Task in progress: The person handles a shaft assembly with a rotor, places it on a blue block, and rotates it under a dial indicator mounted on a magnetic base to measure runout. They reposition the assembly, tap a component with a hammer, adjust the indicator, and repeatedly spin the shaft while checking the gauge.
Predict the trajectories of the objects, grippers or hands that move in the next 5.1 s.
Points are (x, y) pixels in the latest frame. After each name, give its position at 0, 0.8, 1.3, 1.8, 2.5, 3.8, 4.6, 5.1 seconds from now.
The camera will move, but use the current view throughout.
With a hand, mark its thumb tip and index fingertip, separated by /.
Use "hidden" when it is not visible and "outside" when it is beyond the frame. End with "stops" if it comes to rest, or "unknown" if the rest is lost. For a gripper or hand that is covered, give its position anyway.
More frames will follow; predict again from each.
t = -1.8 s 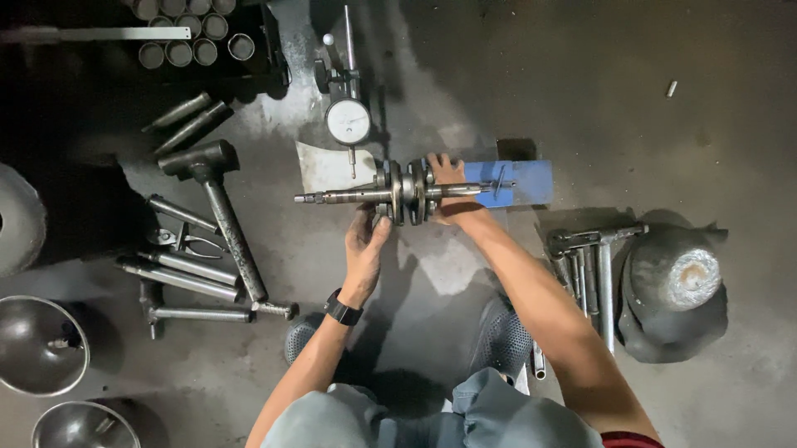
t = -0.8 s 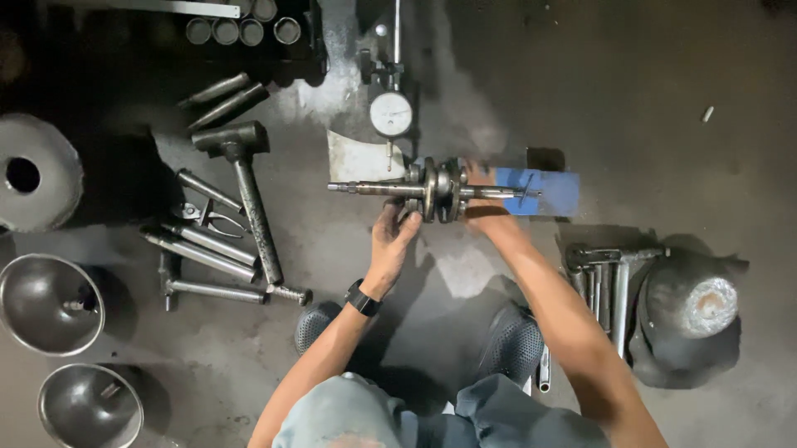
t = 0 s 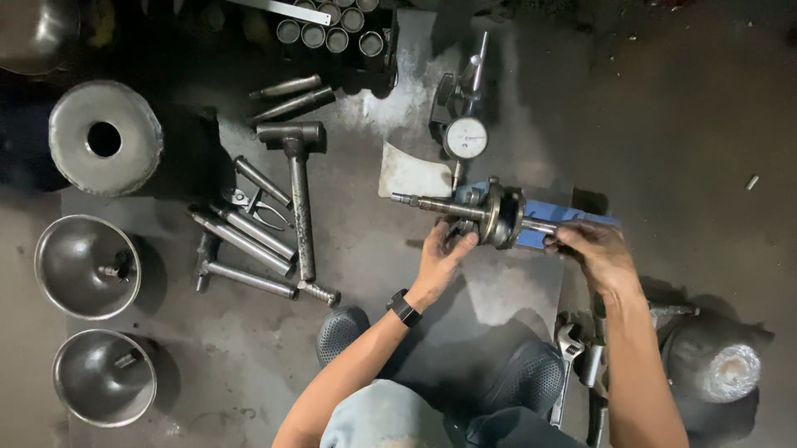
steel crankshaft assembly: (498, 217) (498, 215) (490, 212) (482, 210) stops
left hand: (473, 238)/(462, 213) (471, 237)/(460, 213) (465, 235)/(457, 213) (449, 224)/(442, 210) (458, 228)/(448, 208) (449, 205)/(456, 198) stops
right hand: (559, 232)/(557, 231) (552, 238)/(556, 225) (550, 230)/(551, 224) (556, 216)/(547, 229) (553, 217)/(546, 227) (524, 227)/(527, 229) (576, 249)/(565, 225) (562, 229)/(577, 230)

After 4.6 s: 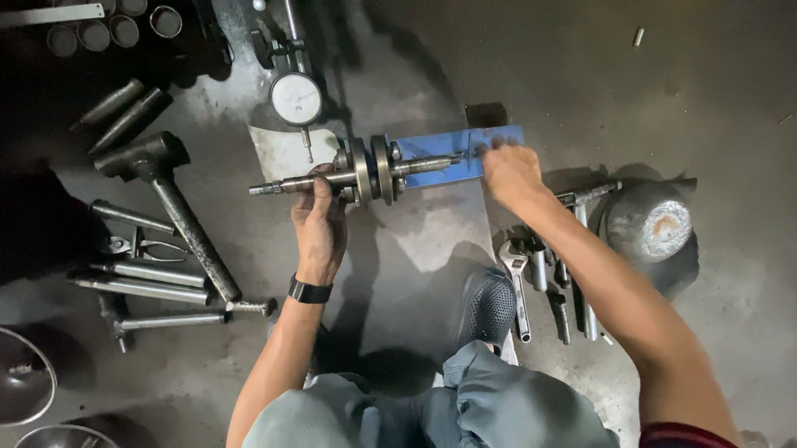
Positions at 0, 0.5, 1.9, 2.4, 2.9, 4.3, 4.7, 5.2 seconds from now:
steel crankshaft assembly: (371, 171) (368, 168) (393, 192) (401, 192) (356, 166) (317, 158) stops
dial indicator on magnetic base: (289, 72) (289, 72) (335, 105) (304, 117) (267, 116) (276, 110) stops
left hand: (320, 183)/(332, 169) (318, 179)/(328, 166) (310, 121)/(295, 53) (288, 130)/(269, 60) (251, 107)/(244, 59) (280, 98)/(293, 101) (282, 100)/(294, 102) (229, 113)/(275, 106)
right hand: (493, 174)/(475, 153) (474, 157)/(490, 153) (454, 178)/(459, 186) (463, 178)/(467, 183) (429, 153)/(437, 147) (300, 263)/(291, 212) (301, 275)/(293, 238) (306, 272)/(300, 243)

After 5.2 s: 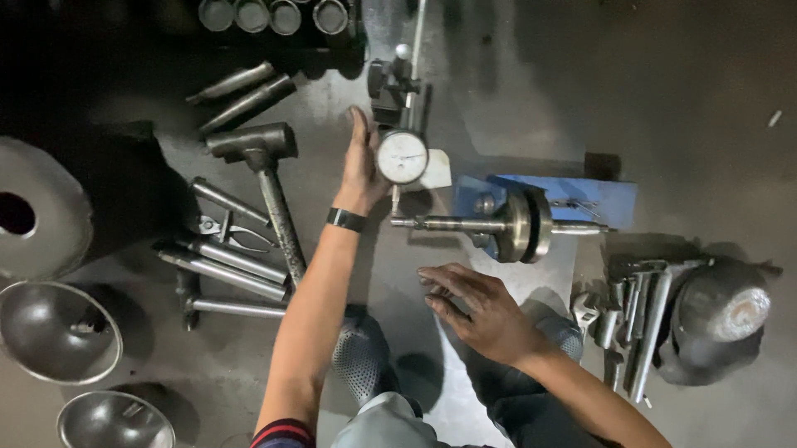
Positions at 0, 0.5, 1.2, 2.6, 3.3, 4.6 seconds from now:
dial indicator on magnetic base: (401, 122) (342, 118) (371, 118) (406, 128) stops
left hand: (353, 113)/(393, 110) (340, 133)/(351, 127) (372, 100)/(369, 85) (383, 119)/(376, 61) (377, 120)/(374, 61) (373, 125)/(372, 63)
right hand: (427, 305)/(421, 272) (516, 276)/(513, 262) (573, 218)/(562, 217) (591, 223)/(579, 230) (578, 241)/(577, 222) (582, 243)/(583, 226)

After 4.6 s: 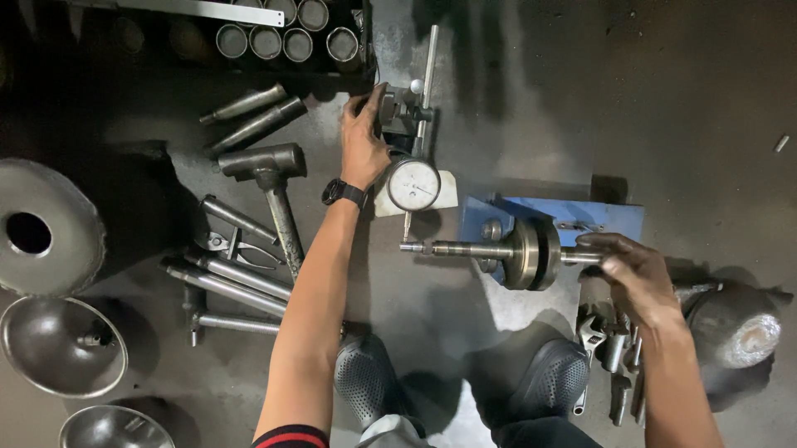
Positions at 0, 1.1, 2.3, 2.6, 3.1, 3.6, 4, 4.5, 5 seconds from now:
steel crankshaft assembly: (530, 253) (530, 251) (516, 236) (530, 243) (531, 247) (529, 248) (529, 251) (532, 254) (514, 242)
left hand: (380, 144)/(381, 85) (376, 145)/(381, 88) (490, 262)/(468, 221) (507, 272)/(481, 221) (508, 277)/(483, 224) (504, 278)/(480, 227) (504, 281)/(480, 229) (496, 281)/(478, 230) (388, 126)/(375, 86)
right hand: (589, 268)/(590, 249) (591, 257)/(589, 259) (578, 260)/(579, 233) (610, 233)/(593, 238) (589, 263)/(588, 239) (590, 257)/(585, 247) (601, 245)/(585, 256) (587, 272)/(583, 248) (574, 257)/(577, 237)

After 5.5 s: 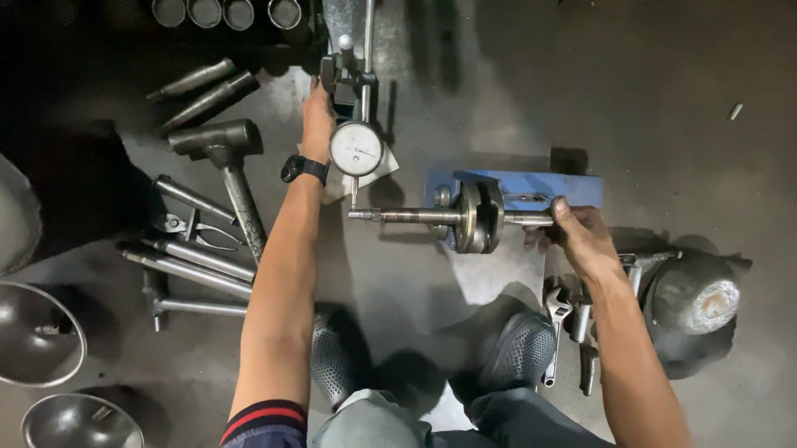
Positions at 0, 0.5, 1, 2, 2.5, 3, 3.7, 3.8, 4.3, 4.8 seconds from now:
left hand: (335, 92)/(338, 67) (358, 107)/(338, 62) (356, 113)/(337, 61) (362, 132)/(314, 79) (440, 232)/(416, 188) (439, 231)/(433, 211) (441, 232)/(436, 220) stops
right hand: (557, 202)/(533, 215) (543, 213)/(539, 223) (540, 231)/(536, 208) (549, 216)/(542, 214) (535, 226)/(539, 203) (528, 216)/(527, 210) (532, 226)/(533, 204) (533, 229)/(532, 201) (534, 217)/(533, 207) (540, 203)/(530, 213)

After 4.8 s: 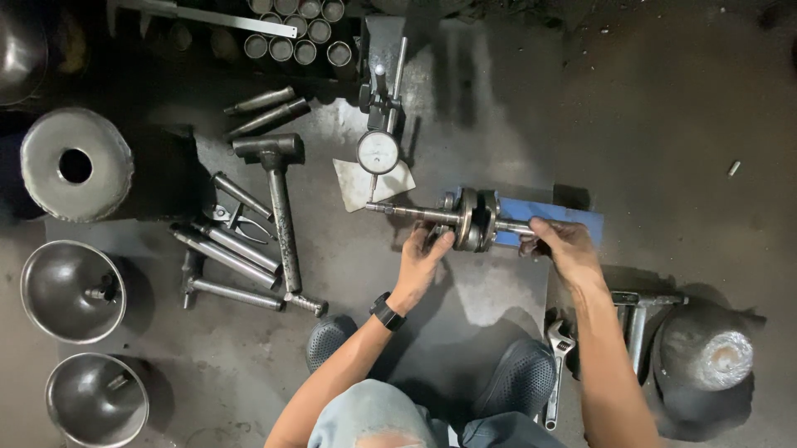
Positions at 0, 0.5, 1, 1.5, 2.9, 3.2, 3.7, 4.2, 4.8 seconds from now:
steel crankshaft assembly: (474, 220) (475, 220) (469, 215) (591, 272) (117, 234) (123, 223) (133, 224) (126, 265) (191, 342)
small hammer with shiny metal handle: (222, 290) (222, 290) (222, 290) (222, 290) (228, 267) (83, 199) outside (121, 240) (226, 293)
left hand: (450, 237)/(446, 232) (450, 237)/(445, 226) (425, 217)/(428, 226) (595, 320)/(583, 255) (98, 255)/(122, 250) (101, 241)/(129, 239) (107, 243)/(138, 234) (100, 290)/(134, 275) (158, 367)/(194, 351)
right hand: (535, 222)/(528, 234) (523, 242)/(531, 220) (523, 207)/(536, 225) (677, 300)/(619, 254) (246, 276)/(237, 256) (127, 206)/(140, 200) (14, 225)/(32, 215) (161, 256)/(175, 249) (249, 303)/(222, 272)

